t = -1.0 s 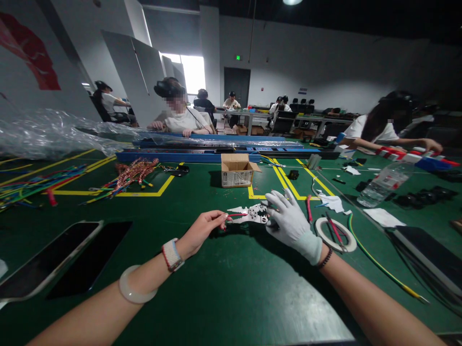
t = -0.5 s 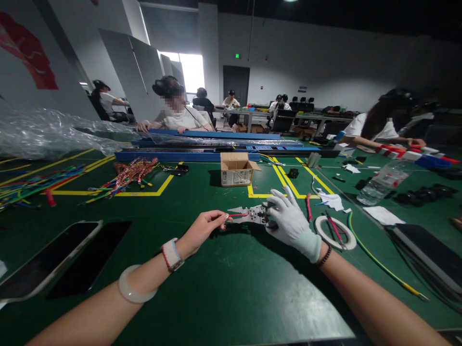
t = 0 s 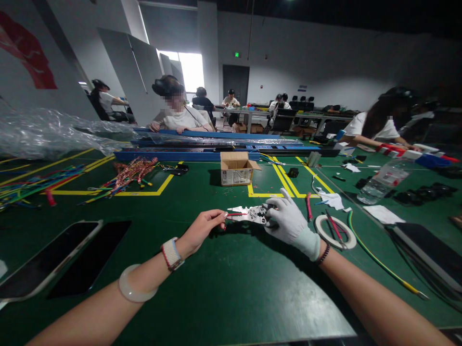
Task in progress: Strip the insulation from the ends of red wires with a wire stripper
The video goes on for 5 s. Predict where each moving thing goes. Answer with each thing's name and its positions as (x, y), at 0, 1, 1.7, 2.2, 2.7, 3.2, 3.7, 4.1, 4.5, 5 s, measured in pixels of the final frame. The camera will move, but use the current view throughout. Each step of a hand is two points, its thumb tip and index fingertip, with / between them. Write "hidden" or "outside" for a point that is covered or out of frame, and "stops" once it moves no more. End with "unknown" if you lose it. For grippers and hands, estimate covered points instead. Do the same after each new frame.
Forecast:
metal wire stripper: (258, 214) (258, 213) (258, 212) (259, 211) (260, 211) (258, 213) (259, 211) (258, 208) (264, 189) (242, 173)
red wire with exposed copper strands: (235, 214) (236, 214) (235, 214) (233, 220) (234, 221) (239, 219) (240, 215) (237, 217) (246, 214) (245, 212)
left hand: (230, 215)/(231, 219) (230, 215)/(232, 219) (229, 216)/(229, 221) (230, 219)/(235, 219) (234, 224)/(239, 224) (236, 230)/(241, 228) (235, 228)/(241, 227) stops
right hand: (269, 222)/(268, 220) (270, 221)/(267, 217) (269, 220)/(263, 211) (269, 218)/(270, 219) (269, 219)/(263, 209) (265, 220)/(269, 222) (262, 223)/(273, 229) (268, 218)/(266, 212) (263, 197)/(271, 203) (246, 172)/(246, 178)

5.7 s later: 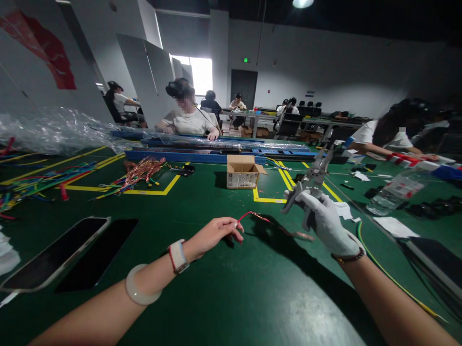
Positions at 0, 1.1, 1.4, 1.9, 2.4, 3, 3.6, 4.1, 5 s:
metal wire stripper: (312, 180) (264, 211) (264, 211) (264, 216) (262, 215) (265, 211) (266, 211) (266, 211) (267, 215)
red wire with exposed copper strands: (250, 213) (234, 195) (236, 201) (237, 205) (234, 202) (235, 199) (229, 196) (234, 196) (239, 198)
left hand: (240, 224)/(243, 231) (228, 215)/(230, 214) (232, 217)/(233, 219) (238, 222)/(245, 225) (234, 217)/(236, 222) (232, 213)/(235, 216) (228, 213)/(231, 215) (230, 218)/(233, 218) (232, 220)/(235, 222)
right hand: (300, 194)/(296, 196) (271, 225)/(274, 230) (270, 225)/(272, 231) (268, 226)/(272, 231) (270, 226)/(271, 231) (274, 225)/(271, 224) (275, 224)/(271, 224) (275, 222)/(271, 223) (276, 228)/(274, 229)

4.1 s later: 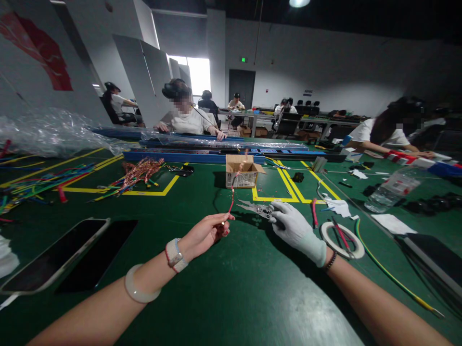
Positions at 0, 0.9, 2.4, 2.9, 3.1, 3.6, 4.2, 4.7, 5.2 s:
metal wire stripper: (266, 210) (266, 214) (262, 226) (260, 221) (262, 222) (277, 206) (265, 217) stops
red wire with exposed copper strands: (233, 195) (238, 197) (242, 210) (241, 206) (235, 198) (246, 208) (247, 221) stops
left hand: (230, 217)/(233, 218) (232, 219)/(235, 222) (237, 219)/(239, 225) (234, 215)/(235, 220) (228, 210)/(230, 213) (235, 218)/(237, 222) (239, 224)/(241, 230) stops
right hand: (274, 221)/(270, 222) (275, 227)/(273, 228) (273, 234)/(286, 252) (275, 235)/(265, 245) (280, 232)/(270, 245) (280, 221)/(286, 224) (279, 225)/(270, 211) (279, 226)/(272, 211) (278, 225)/(274, 220)

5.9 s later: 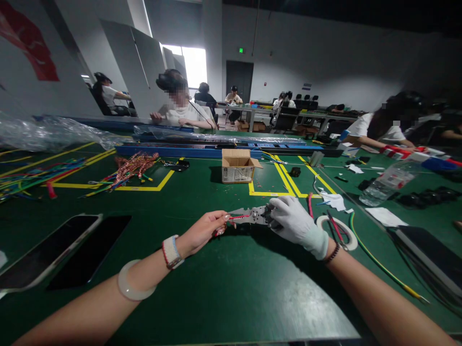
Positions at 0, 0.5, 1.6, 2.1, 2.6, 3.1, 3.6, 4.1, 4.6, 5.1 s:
right hand: (273, 220)/(272, 219) (274, 218)/(275, 217) (272, 220)/(267, 207) (273, 218)/(268, 203) (274, 221)/(267, 208) (275, 223)/(264, 207) (273, 223)/(263, 206) (273, 222)/(269, 216) (274, 220)/(274, 220) (276, 216)/(275, 216)

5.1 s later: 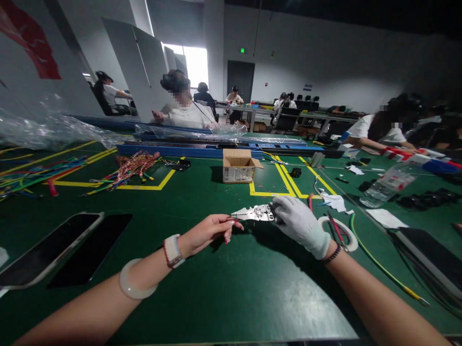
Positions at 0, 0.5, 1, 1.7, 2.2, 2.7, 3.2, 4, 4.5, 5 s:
metal wire stripper: (262, 212) (263, 211) (263, 212) (301, 177) (308, 178) (302, 184) (259, 207) (256, 209) stops
red wire with exposed copper strands: (235, 221) (241, 226) (247, 222) (242, 205) (240, 199) (239, 199) (243, 210) (242, 216) stops
left hand: (236, 225)/(243, 227) (241, 233)/(247, 235) (242, 236)/(247, 237) (234, 230)/(238, 230) (233, 224)/(237, 224) (235, 223)/(239, 220) (241, 227)/(245, 223) stops
right hand: (277, 216)/(275, 216) (278, 216)/(267, 209) (274, 221)/(268, 206) (290, 195)/(285, 195) (300, 188)/(294, 194) (293, 192)/(293, 196) (270, 222)/(267, 207) (268, 223)/(264, 208) (266, 220)/(266, 215) (267, 221)/(270, 222)

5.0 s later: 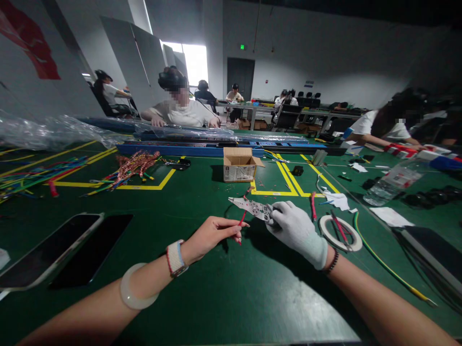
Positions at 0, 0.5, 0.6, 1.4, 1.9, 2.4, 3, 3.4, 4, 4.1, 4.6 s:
metal wire stripper: (261, 210) (278, 195) (279, 190) (250, 166) (268, 193) (264, 205) (267, 214) (262, 220) (261, 217) (262, 216) (286, 218)
red wire with exposed copper strands: (244, 214) (246, 200) (243, 197) (239, 202) (238, 200) (236, 202) (243, 198) (240, 203) (240, 201) stops
left hand: (244, 230)/(249, 226) (241, 222)/(245, 224) (239, 219)/(243, 216) (240, 231)/(238, 229) (241, 224)/(240, 221) (240, 224)/(236, 222) (240, 223)/(238, 219) (236, 215)/(239, 215) (239, 218)/(241, 219) (238, 216)/(240, 219) (234, 211)/(237, 211)
right hand: (269, 220)/(272, 221) (281, 205)/(284, 210) (281, 200)/(286, 206) (253, 167)/(249, 173) (274, 206)/(278, 212) (275, 216)/(275, 217) (268, 224)/(275, 229) (267, 232)/(276, 250) (264, 234)/(274, 245) (268, 232)/(276, 243) (301, 235)/(305, 239)

